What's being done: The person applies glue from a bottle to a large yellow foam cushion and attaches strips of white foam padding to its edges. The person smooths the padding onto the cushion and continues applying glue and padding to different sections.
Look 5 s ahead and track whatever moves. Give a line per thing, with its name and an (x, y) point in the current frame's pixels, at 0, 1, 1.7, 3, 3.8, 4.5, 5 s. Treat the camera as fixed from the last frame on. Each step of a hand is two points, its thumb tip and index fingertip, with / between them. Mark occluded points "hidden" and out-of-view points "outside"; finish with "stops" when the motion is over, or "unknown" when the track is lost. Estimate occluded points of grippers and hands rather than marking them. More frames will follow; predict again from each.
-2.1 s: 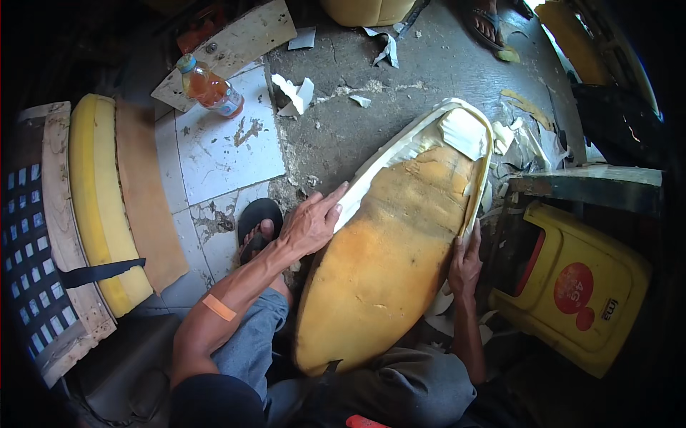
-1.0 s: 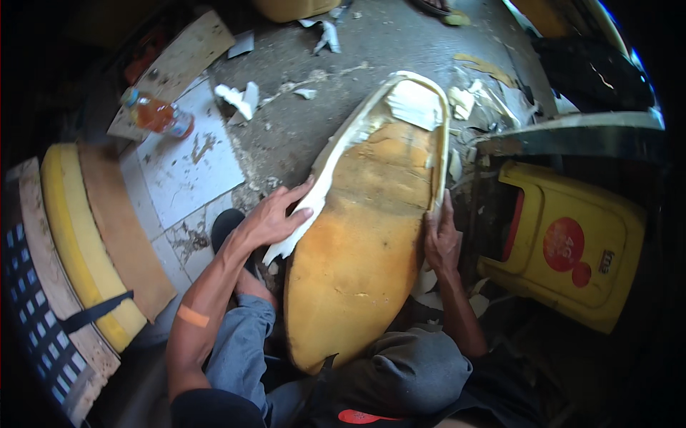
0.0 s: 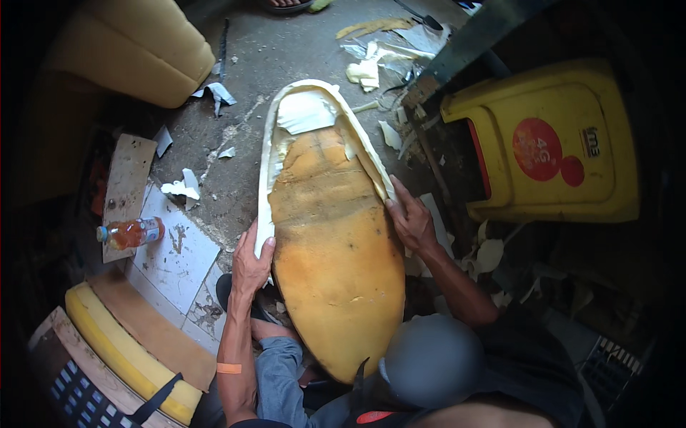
long white foam strip: (311, 85) (313, 86) (315, 87) (308, 90) (299, 93) (310, 92) (309, 93)
left hand: (271, 239)/(258, 216) (270, 247)/(255, 222) (261, 222)/(254, 192) (264, 162)/(254, 136) (296, 114)/(284, 94) (270, 128)/(264, 111) (255, 186)/(247, 170)
right hand: (390, 204)/(395, 177) (391, 208)/(399, 185) (376, 194)/(376, 175) (329, 131)/(334, 101) (318, 102)/(313, 90) (340, 125)/(337, 103) (342, 143)/(342, 119)

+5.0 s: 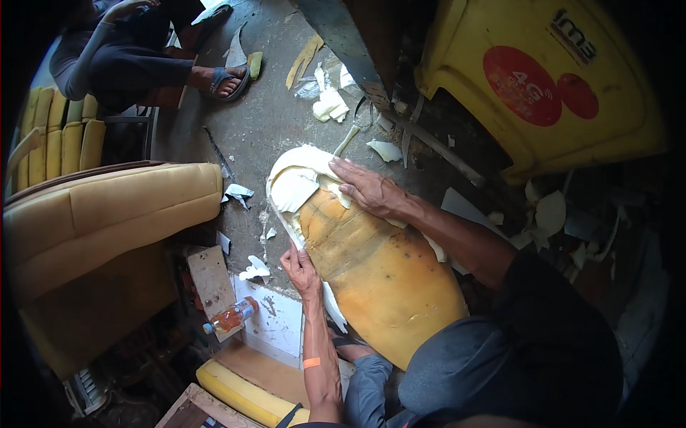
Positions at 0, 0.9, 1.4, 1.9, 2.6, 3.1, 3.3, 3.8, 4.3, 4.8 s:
long white foam strip: (296, 156) (290, 155) (284, 160) (286, 159) (289, 158) (286, 158) (252, 139) (363, 283) stops
small white foam scrap: hidden hidden hidden hidden hidden hidden hidden (431, 227) (434, 209) (438, 198)
left hand: (301, 250)/(291, 239) (262, 191)/(259, 179) (268, 195)/(266, 182) (277, 207)/(271, 190) (309, 249)/(293, 231) (307, 253)/(290, 240) (248, 263)/(254, 245) (366, 344)/(352, 347) (258, 317)/(249, 332) (233, 298)/(220, 301)
right hand: (342, 187)/(332, 164) (311, 160)/(304, 144) (310, 160)/(297, 151) (324, 169)/(311, 156) (395, 201)/(357, 179) (386, 195)/(354, 173) (367, 201)/(349, 172) (442, 241)/(445, 240) (441, 212)/(438, 202) (442, 202)/(429, 190)

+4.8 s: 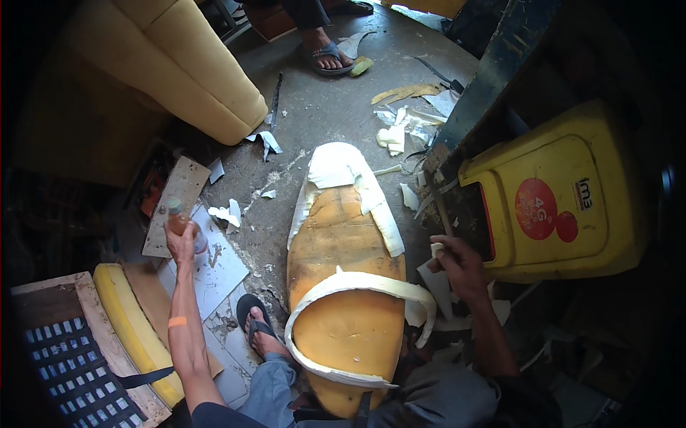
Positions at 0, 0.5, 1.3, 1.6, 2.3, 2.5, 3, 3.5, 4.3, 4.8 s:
plastic bottle of amber glue: (183, 227) (283, 306) (279, 311) (244, 343) (226, 347) (226, 342) (227, 336) (227, 322) (232, 323) (233, 322)
small white foam scrap: (436, 249) (329, 263) (307, 333) (321, 141) (323, 154) (319, 157) (331, 157) (328, 151) (360, 146) (367, 173)
left hand: (189, 222)/(173, 218) (301, 318)/(267, 306) (295, 321)/(263, 318) (261, 346)/(242, 331) (244, 342)/(223, 334) (245, 336)/(225, 328) (246, 333)/(227, 324) (245, 320)/(227, 307) (248, 324)/(231, 309) (251, 323)/(234, 308)
right hand: (438, 253)/(433, 241) (338, 276)/(334, 260) (320, 331)/(309, 326) (329, 142)/(325, 136) (327, 148)/(320, 149) (318, 154)/(315, 158) (331, 152)/(329, 156) (327, 145)/(323, 147) (369, 146)/(362, 143) (369, 178)/(365, 173)

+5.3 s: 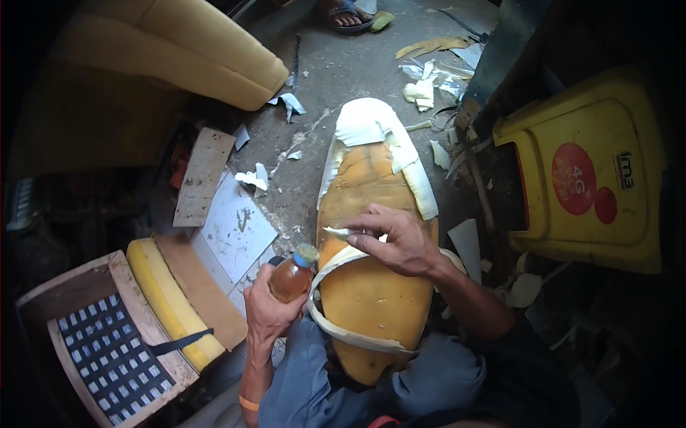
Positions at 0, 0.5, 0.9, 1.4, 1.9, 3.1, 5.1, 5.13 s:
plastic bottle of amber glue: (288, 280) (289, 278) (284, 293) (278, 304) (280, 297) (301, 289) stops
small white foam scrap: (338, 231) (319, 314) (337, 114) (389, 114) (400, 170) (323, 260) (333, 255) (328, 256)
left hand: (308, 286)/(283, 275) (304, 288)/(278, 284) (301, 298)/(278, 290) (299, 307)/(276, 296) (303, 303)/(280, 289) (318, 298)/(294, 289) stops
right hand: (355, 238)/(345, 227) (341, 312)/(324, 310) (337, 106)/(335, 111) (391, 112)/(385, 111) (408, 166)/(399, 169) (340, 272)/(332, 258) (347, 264)/(340, 252) (344, 264)/(337, 253)

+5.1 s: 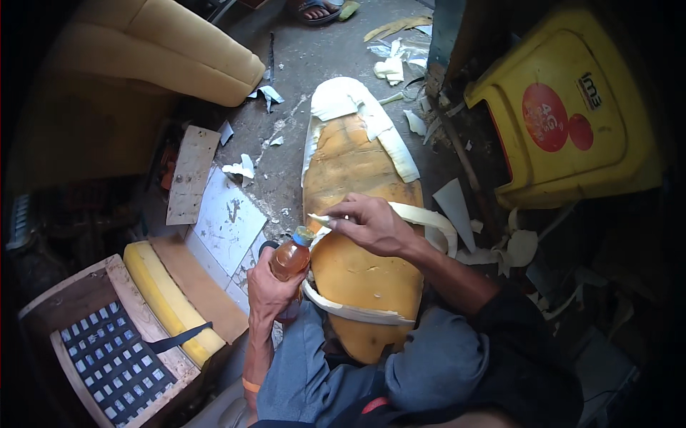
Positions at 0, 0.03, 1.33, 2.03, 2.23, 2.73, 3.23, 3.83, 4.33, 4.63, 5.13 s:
long white foam strip: (401, 211) (401, 211) (401, 211) (401, 211) (401, 211) (401, 211) (401, 211) (401, 211) (357, 212) (295, 227) (235, 200)
plastic bottle of amber glue: (288, 262) (288, 263) (274, 271) (268, 279) (270, 275) (274, 276) (282, 267) (292, 264) (313, 271) (244, 275) (228, 290)
small white foam scrap: (319, 219) (314, 221) (364, 105) (367, 99) (361, 110) (388, 139) (411, 185) (309, 229) (404, 166) (410, 225) (413, 216)
left hand: (306, 266)/(283, 263) (306, 266)/(283, 262) (294, 273)/(274, 267) (285, 277)/(268, 269) (288, 277)/(271, 268) (292, 278)/(275, 269) (299, 273)/(281, 265) (308, 268)/(287, 262) (325, 272)/(311, 255) (252, 271)/(247, 261) (226, 276)/(220, 273)
right hand: (333, 225)/(326, 217) (330, 226)/(323, 218) (377, 104)/(370, 105) (372, 97)/(363, 96) (365, 94)/(357, 92) (396, 140)/(388, 137) (421, 194)/(413, 188) (326, 239)/(316, 232) (414, 174)/(408, 166) (422, 222)/(412, 218) (426, 215)/(418, 209)

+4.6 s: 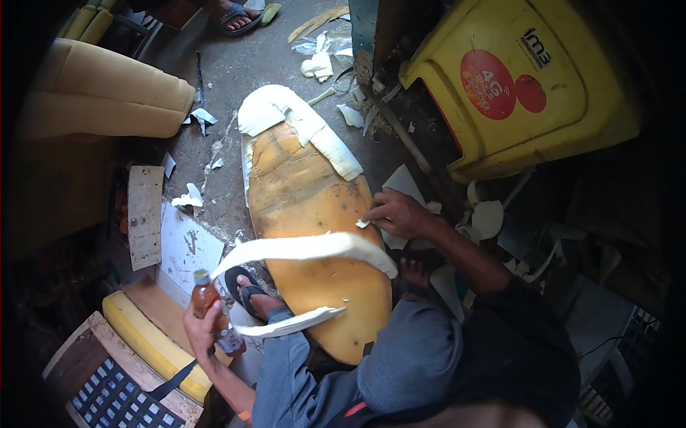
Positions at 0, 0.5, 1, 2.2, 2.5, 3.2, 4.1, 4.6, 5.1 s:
long white foam strip: (247, 251) (187, 234) (187, 240) stops
plastic bottle of amber glue: (212, 308) (203, 325) (242, 297) (248, 304) (250, 299) (251, 297) (244, 293) (233, 317) (228, 321)
small white foam scrap: (362, 223) (363, 213) (355, 246) (319, 124) (341, 149) (368, 246) (237, 280) hidden hidden
left hand: (218, 303)/(212, 293) (197, 312)/(192, 310) (254, 291)/(239, 283) (258, 300)/(241, 293) (262, 295)/(247, 288) (266, 293)/(247, 289) (253, 297)/(236, 297) (243, 317)/(230, 318) (238, 319)/(225, 320)
right hand: (374, 217)/(363, 215) (377, 208)/(367, 204) (371, 249)/(361, 243) (323, 124)/(314, 122) (351, 151)/(342, 148) (381, 246)/(370, 241) (240, 266)/(236, 263) (249, 103)/(255, 94) (248, 111)/(253, 102)

